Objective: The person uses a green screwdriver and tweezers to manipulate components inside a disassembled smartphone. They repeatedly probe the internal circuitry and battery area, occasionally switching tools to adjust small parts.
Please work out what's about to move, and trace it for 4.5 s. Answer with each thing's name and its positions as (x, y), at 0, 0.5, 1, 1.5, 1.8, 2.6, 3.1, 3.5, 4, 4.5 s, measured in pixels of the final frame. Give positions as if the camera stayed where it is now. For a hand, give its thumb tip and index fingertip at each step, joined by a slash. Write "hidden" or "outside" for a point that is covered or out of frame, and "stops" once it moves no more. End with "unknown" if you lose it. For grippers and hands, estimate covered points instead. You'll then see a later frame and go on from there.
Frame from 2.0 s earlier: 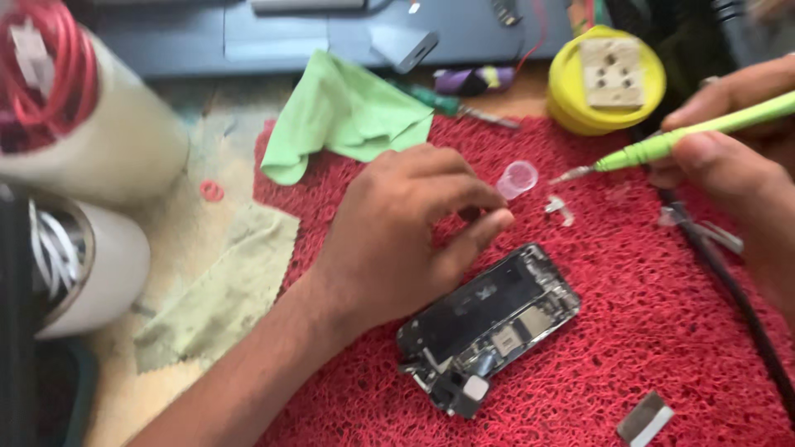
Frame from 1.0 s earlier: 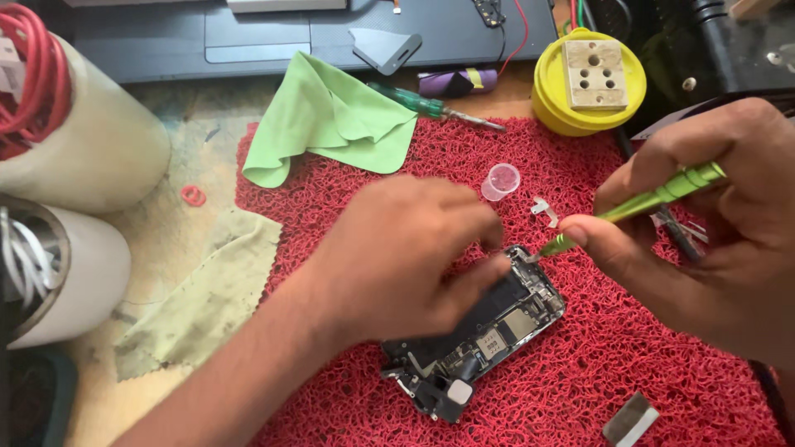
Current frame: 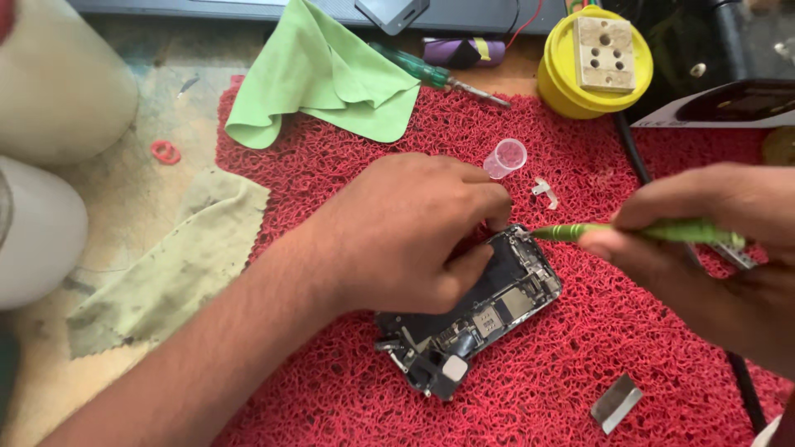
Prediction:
lime green screwdriver: (631, 233) (591, 310) (592, 308) (591, 311) (589, 311) (596, 304) (591, 300) (588, 296) (583, 296) (582, 278)
left hand: (473, 254)/(476, 233) (477, 260)/(496, 217) (480, 250)/(485, 226) (484, 252)/(501, 219) (482, 256)/(498, 222) (483, 252)/(500, 221) (483, 250)/(494, 223) (480, 252)/(493, 227) (477, 251)/(494, 229) (475, 245)/(490, 220)
right hand: (600, 247)/(610, 222) (588, 317)/(602, 287) (588, 311)/(600, 289) (587, 311)/(599, 292) (584, 312)/(600, 292) (588, 307)/(600, 289) (592, 301)/(587, 293) (595, 296)/(575, 299) (574, 291)/(571, 306) (570, 281)/(583, 263)

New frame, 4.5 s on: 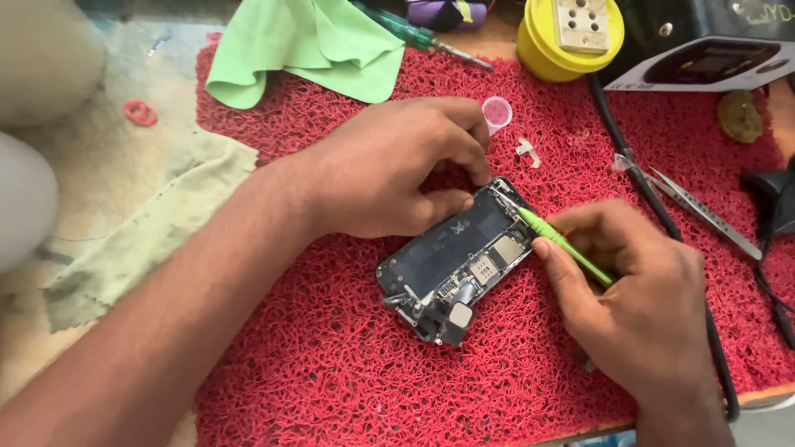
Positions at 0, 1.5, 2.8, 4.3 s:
lime green screwdriver: (559, 241) (550, 247) (510, 288) (591, 181)
disassembled smartphone: (460, 257) (456, 257) (456, 261) (475, 241)
left hand: (460, 209)/(475, 186) (459, 208)/(471, 183) (457, 210)/(472, 187) (494, 137)/(493, 128)
right hand: (548, 244)/(560, 227) (541, 242)/(572, 198) (569, 231)/(581, 208) (584, 184)/(600, 166)

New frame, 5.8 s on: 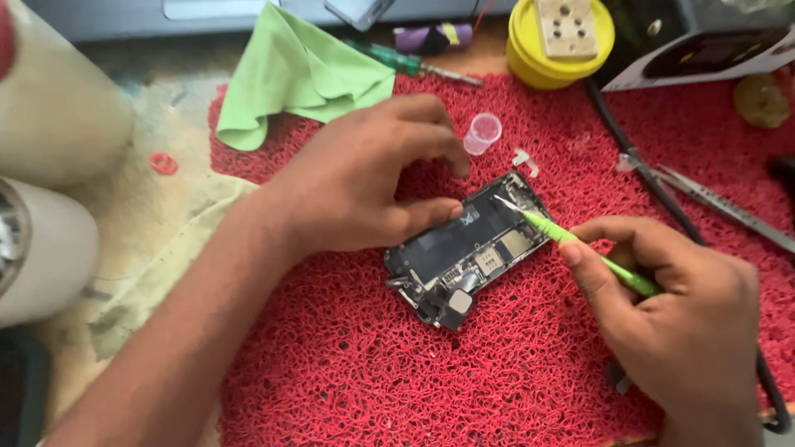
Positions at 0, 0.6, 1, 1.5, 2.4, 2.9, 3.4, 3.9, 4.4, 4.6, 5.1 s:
lime green screwdriver: (576, 245) (555, 246) (555, 242) (551, 242) (525, 239) (523, 230) (527, 228) (524, 240) (519, 242) (518, 238) (531, 245)
disassembled smartphone: (467, 246) (468, 241) (466, 240) (463, 240) (453, 240) (449, 238) (445, 238) stops
left hand: (455, 219)/(454, 176) (452, 215)/(449, 192) (452, 213)/(449, 192) (448, 213)/(448, 192) (439, 211)/(453, 195) (432, 207)/(444, 197) (429, 208)/(441, 200) (428, 213)/(443, 196) (427, 212)/(443, 198) (427, 213)/(444, 195) (422, 200)/(438, 186)
right hand: (570, 243)/(584, 225) (556, 244)/(566, 230) (559, 239)/(566, 229) (555, 239)/(562, 228) (517, 242)/(527, 227) (512, 226)/(519, 217) (507, 219)/(510, 216) (537, 229)/(531, 219) (514, 232)/(539, 224) (511, 237)/(529, 230) (530, 251)/(538, 233)

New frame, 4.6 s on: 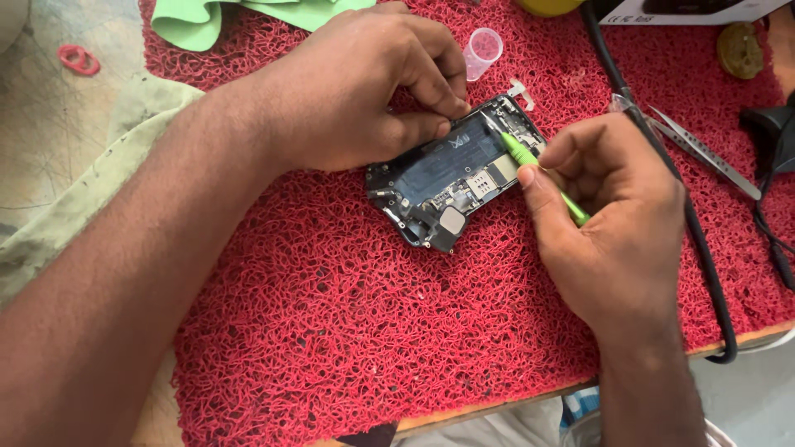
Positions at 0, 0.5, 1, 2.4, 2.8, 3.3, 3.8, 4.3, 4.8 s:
lime green screwdriver: (535, 169) (546, 180) (661, 166) (544, 184) (535, 185) (551, 183) (557, 182) (549, 196) (675, 280)
disassembled smartphone: (457, 170) (456, 171) (505, 183) (576, 201) (573, 220) (510, 230) (493, 216) (489, 237) (535, 220)
left hand: (436, 139)/(457, 119) (433, 123)/(450, 109) (502, 134)/(506, 137) (542, 200)/(572, 168) (534, 212)/(563, 184) (499, 211)/(529, 175) (487, 193)/(508, 195) (496, 191)/(535, 191) (560, 124)/(605, 88)
right hand: (527, 169)/(550, 159) (544, 186)/(555, 166) (626, 198)/(681, 152) (525, 194)/(530, 163) (525, 184)/(533, 158) (531, 180)/(549, 151) (533, 174)/(551, 143) (533, 177)/(545, 153) (654, 290)/(682, 255)

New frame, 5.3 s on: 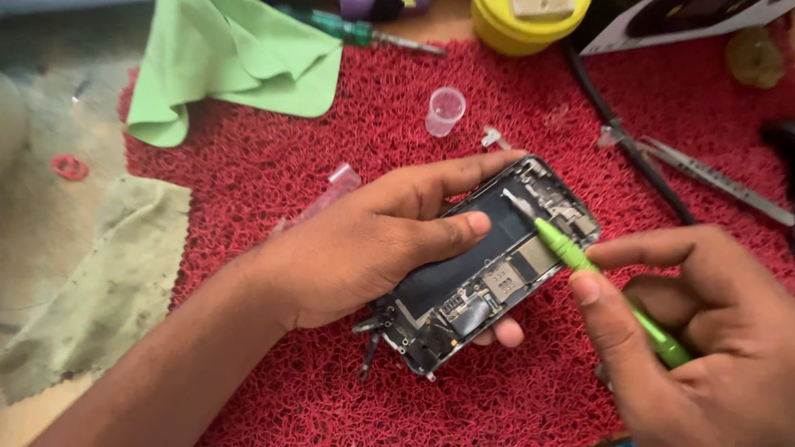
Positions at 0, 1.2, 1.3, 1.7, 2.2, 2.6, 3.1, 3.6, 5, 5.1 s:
lime green screwdriver: (596, 278) (586, 249) (578, 245) (560, 242) (547, 226) (559, 238) (573, 261) (553, 244) stops
disassembled smartphone: (482, 262) (489, 250) (486, 246) (477, 247) (471, 249) (470, 240) stops
left hand: (483, 212)/(521, 158) (484, 206)/(529, 160) (485, 207)/(527, 157) (477, 211)/(516, 156) (473, 211)/(522, 170) (471, 208)/(507, 149) (466, 207)/(498, 144) (470, 209)/(501, 148) (478, 213)/(508, 148) (476, 214)/(509, 150)
right hand: (590, 277)/(606, 253) (583, 241)/(593, 228) (575, 234)/(580, 222) (555, 230)/(574, 235) (544, 235)/(558, 233) (593, 236)/(605, 210) (574, 275)/(575, 249) (557, 241)/(567, 244) (552, 232)/(566, 236) (551, 232)/(572, 238)

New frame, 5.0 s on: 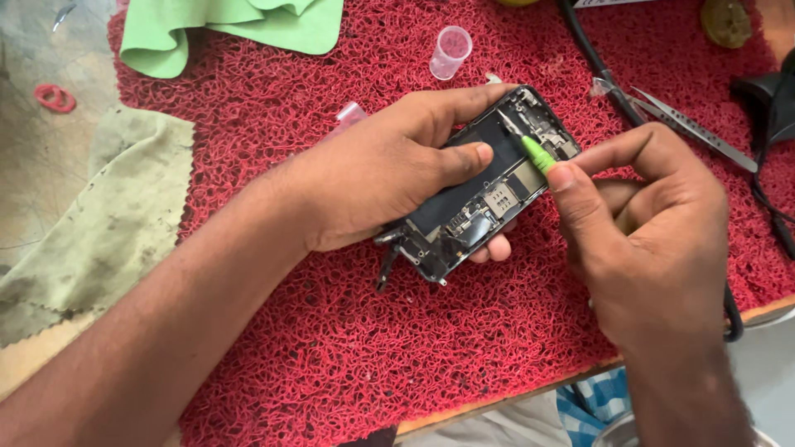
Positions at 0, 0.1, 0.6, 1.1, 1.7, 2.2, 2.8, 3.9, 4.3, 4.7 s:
lime green screwdriver: (559, 176) (564, 176) (565, 180) (572, 168) (603, 167) (582, 170) (580, 168) (602, 179) (592, 180) (593, 179)
left hand: (492, 146)/(519, 86) (491, 146)/(520, 88) (492, 144)/(519, 82) (494, 138)/(523, 76) (493, 133)/(524, 75) (493, 134)/(521, 72) (496, 132)/(526, 70) (490, 141)/(523, 82) (483, 145)/(518, 89) (482, 143)/(517, 87)
right hand: (563, 169)/(576, 172) (561, 169)/(583, 174) (589, 168)/(583, 176) (562, 181)/(564, 188) (605, 165)/(619, 153) (594, 166)/(583, 224) (612, 155)/(582, 200) (595, 169)/(668, 130) (612, 170)/(675, 128) (614, 171)/(666, 138)

